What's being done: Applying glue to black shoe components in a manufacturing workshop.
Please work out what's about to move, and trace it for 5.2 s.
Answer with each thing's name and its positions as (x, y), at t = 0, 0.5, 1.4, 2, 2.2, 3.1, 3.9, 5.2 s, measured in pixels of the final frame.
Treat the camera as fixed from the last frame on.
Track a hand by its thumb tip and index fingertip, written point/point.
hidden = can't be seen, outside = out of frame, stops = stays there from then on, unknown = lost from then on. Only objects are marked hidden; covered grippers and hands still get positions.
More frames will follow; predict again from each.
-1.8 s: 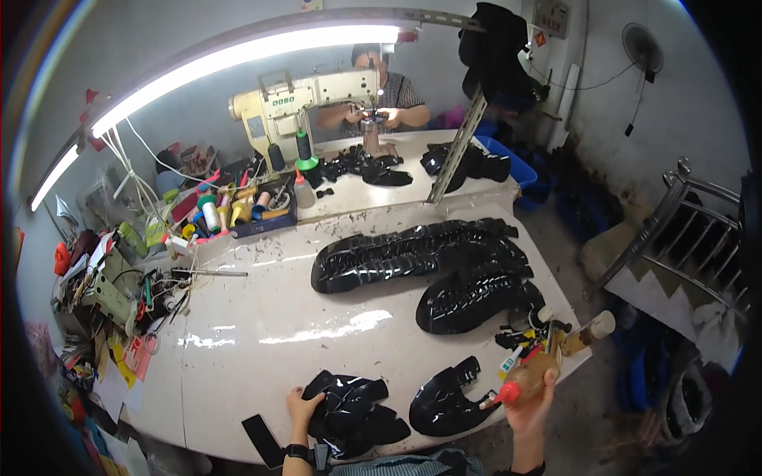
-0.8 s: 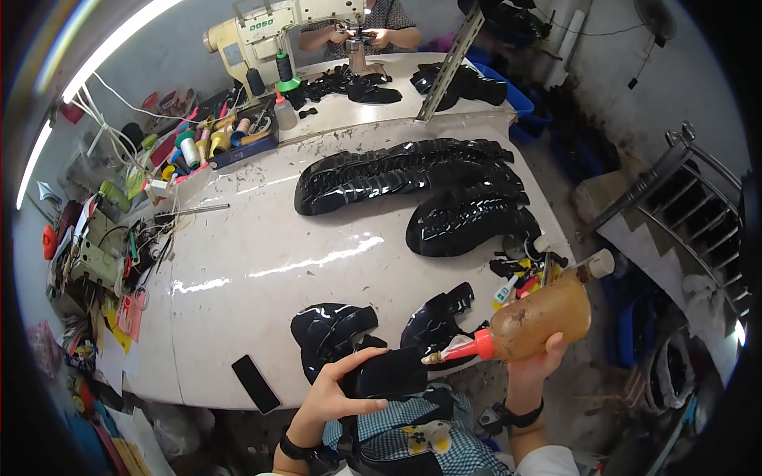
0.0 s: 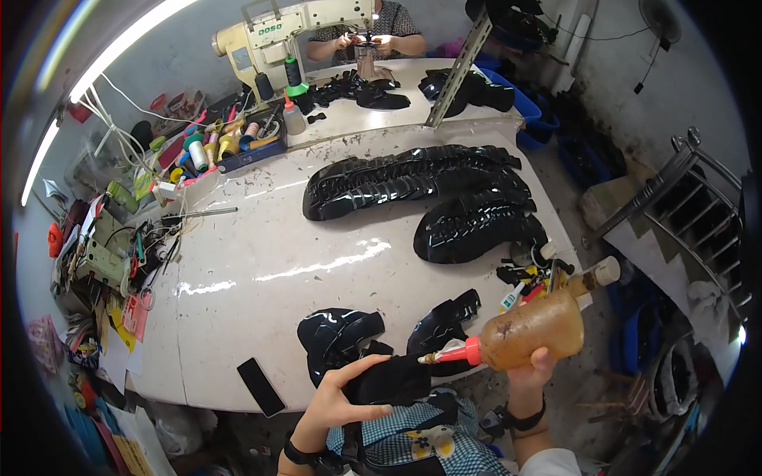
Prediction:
amber glue bottle with red nozzle: (525, 334) (523, 355) (525, 352) (513, 358) (520, 363) (526, 364) (583, 369) (539, 344)
glossy black U-shaped shoe upper: (379, 388) (378, 383) (363, 373) (356, 376) (358, 373) (380, 361) (443, 339) (431, 340)
left hand: (391, 411)/(387, 360) (387, 409)/(384, 358) (366, 359)/(355, 316) (366, 357)/(356, 315) (364, 354)/(354, 314) (375, 348)/(368, 310) (427, 334)/(410, 315) (356, 351)/(338, 312)
right hand: (537, 356)/(540, 302) (539, 380)/(535, 322) (555, 366)/(535, 315) (514, 386)/(524, 321) (523, 391)/(533, 324) (529, 381)/(546, 341) (606, 370)/(593, 353) (568, 341)/(548, 323)

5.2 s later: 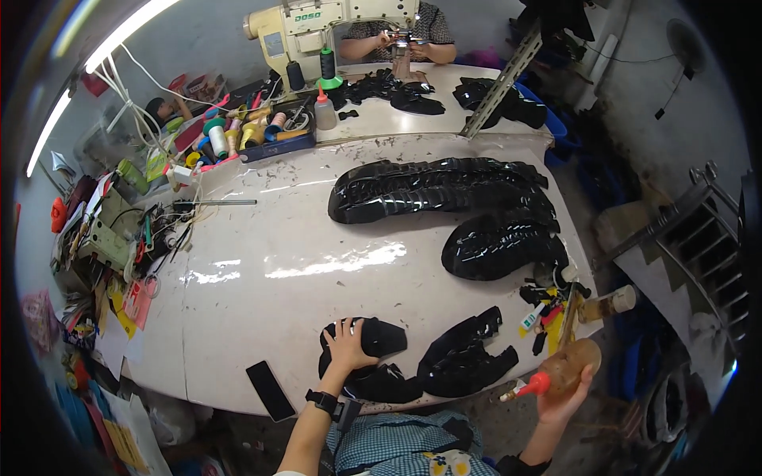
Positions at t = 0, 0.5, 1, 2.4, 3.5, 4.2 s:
amber glue bottle with red nozzle: (564, 368) (572, 372) (559, 357) (554, 354) (566, 361) (540, 369)
glossy black U-shaped shoe upper: (361, 355) (336, 356) (370, 407) (449, 428) (407, 402) (412, 405)
left hand: (374, 360)/(359, 320) (328, 361)/(302, 335) (367, 387)/(356, 349) (427, 432)/(423, 384) (391, 381)/(377, 336) (394, 381)/(379, 335)
right hand: (592, 367)/(574, 349) (595, 371)/(582, 351) (589, 356)/(570, 331) (565, 366)/(566, 320) (591, 369)/(576, 328) (545, 385)/(551, 339)

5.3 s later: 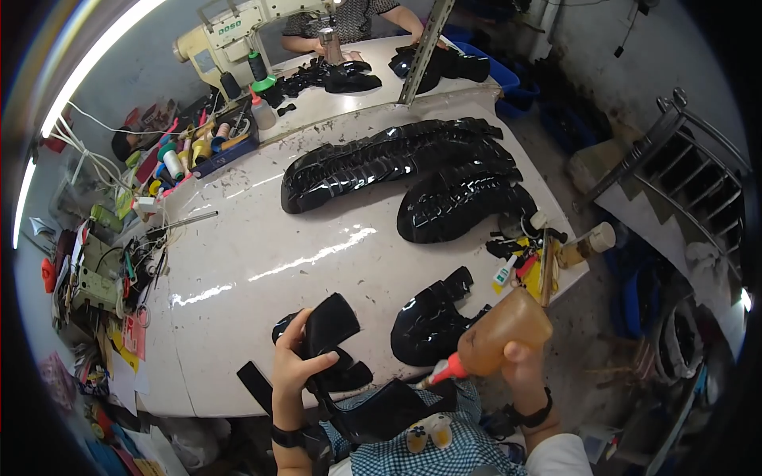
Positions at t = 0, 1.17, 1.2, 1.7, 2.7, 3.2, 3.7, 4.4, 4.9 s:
amber glue bottle with red nozzle: (500, 336) (516, 319) (516, 318) (523, 321) (592, 329) (562, 325) (532, 303) (508, 304) (509, 305)
glossy black U-shaped shoe upper: (333, 375) (352, 385) (352, 386) (357, 392) (429, 321) (414, 328) stops
glossy black U-shaped shoe upper: (287, 330) (287, 330) (287, 330) (287, 330) (287, 330) (287, 330) (301, 342) (304, 399) (299, 414)
left hand: (338, 356)/(322, 312) (380, 385)/(373, 334) (380, 385)/(373, 335) (380, 393)/(379, 343) (415, 326)/(402, 301) (383, 326)/(365, 305) (301, 345)/(278, 328) (374, 402)/(370, 355) (377, 406)/(372, 356)
right hand: (506, 348)/(513, 302) (532, 343)/(527, 283) (532, 343)/(528, 283) (543, 342)/(533, 289) (610, 327)/(581, 316) (579, 320)/(548, 318) (555, 293)/(516, 296) (532, 320)/(516, 273) (526, 326)/(521, 274)

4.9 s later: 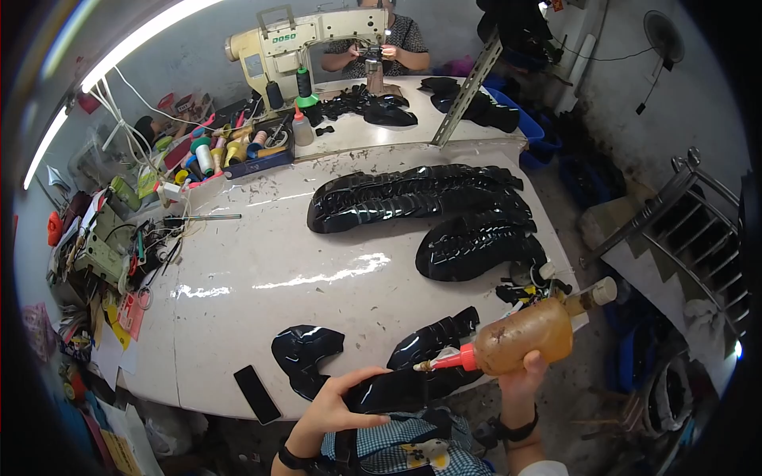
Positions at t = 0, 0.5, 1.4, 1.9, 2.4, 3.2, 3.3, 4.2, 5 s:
amber glue bottle with red nozzle: (518, 340) (520, 348) (529, 357) (518, 362) (507, 364) (518, 382) (518, 383) (582, 376) (549, 348)
glossy black U-shaped shoe upper: (374, 401) (375, 404) (366, 391) (350, 386) (347, 382) (342, 374) (343, 371) (445, 343) (412, 357)
left hand: (387, 420)/(388, 374) (388, 421)/(388, 375) (379, 412)/(377, 365) (362, 370)/(351, 328) unknown
right hand: (531, 359)/(531, 315) (529, 369)/(533, 320) (531, 380)/(549, 331) (541, 372)/(523, 334) (520, 381)/(516, 337) (528, 400)/(524, 352) (528, 401)/(525, 353) (607, 375)/(597, 356) (576, 344)/(559, 324)

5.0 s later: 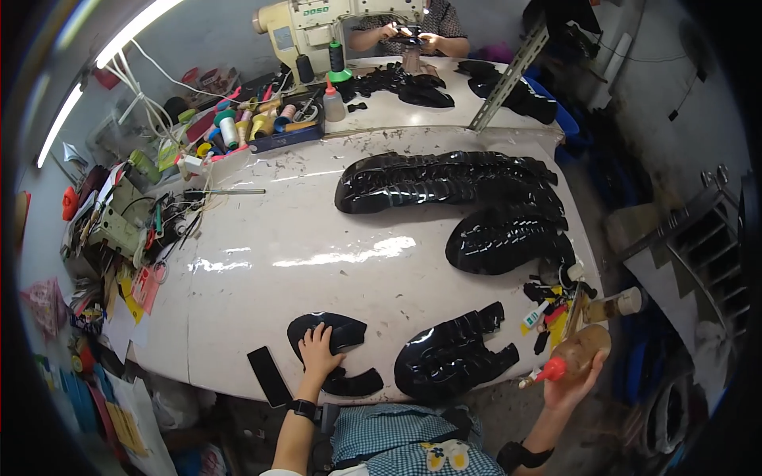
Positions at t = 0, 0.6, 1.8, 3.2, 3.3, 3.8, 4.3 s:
amber glue bottle with red nozzle: (575, 357) (557, 351) (551, 343) (555, 352) (554, 356) (544, 380) (572, 367)
glossy black U-shaped shoe upper: (321, 343) (310, 344) (341, 390) (408, 405) (408, 404) (405, 399) (378, 397)
left hand: (339, 352)/(327, 328) (307, 344)/(295, 325) (358, 370)/(347, 342) (422, 414)/(427, 368) (421, 413)/(427, 368) (420, 412)/(425, 366) (402, 379)/(393, 334)
right hand: (602, 357)/(587, 334) (589, 348)/(567, 323) (585, 340)/(561, 315) (566, 371)/(569, 328) (567, 376)/(569, 331) (556, 402)/(557, 351) (597, 378)/(581, 335)

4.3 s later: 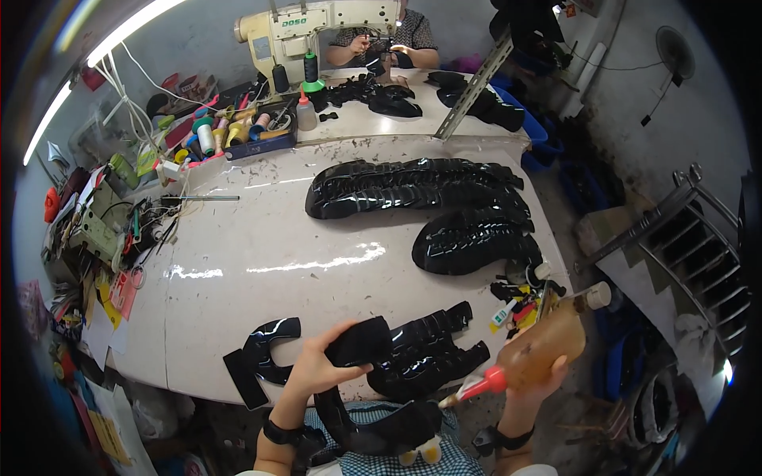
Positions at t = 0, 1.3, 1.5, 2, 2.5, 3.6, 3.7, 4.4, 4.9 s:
amber glue bottle with red nozzle: (537, 352) (515, 373) (514, 377) (566, 352) (560, 366) (516, 340) stops
glossy black U-shaped shoe upper: (346, 384) (343, 374) (342, 374) (360, 363) (404, 362) (398, 362) (398, 362) (398, 362) hidden
left hand: (369, 368)/(359, 326) (359, 354)/(349, 313) (359, 352)/(347, 312) (375, 351)/(367, 319) (398, 355)/(387, 329) (365, 358)/(359, 341) (365, 358)/(360, 342) (371, 355)/(369, 351) (377, 356)/(375, 353)
right hand: (564, 362)/(544, 323) (526, 396)/(526, 339) (528, 398)/(528, 340) (586, 355)/(577, 338) (585, 364)/(573, 349) (496, 373)/(475, 378) (487, 377)/(470, 379) (458, 381)/(458, 367) (454, 377)/(455, 364)

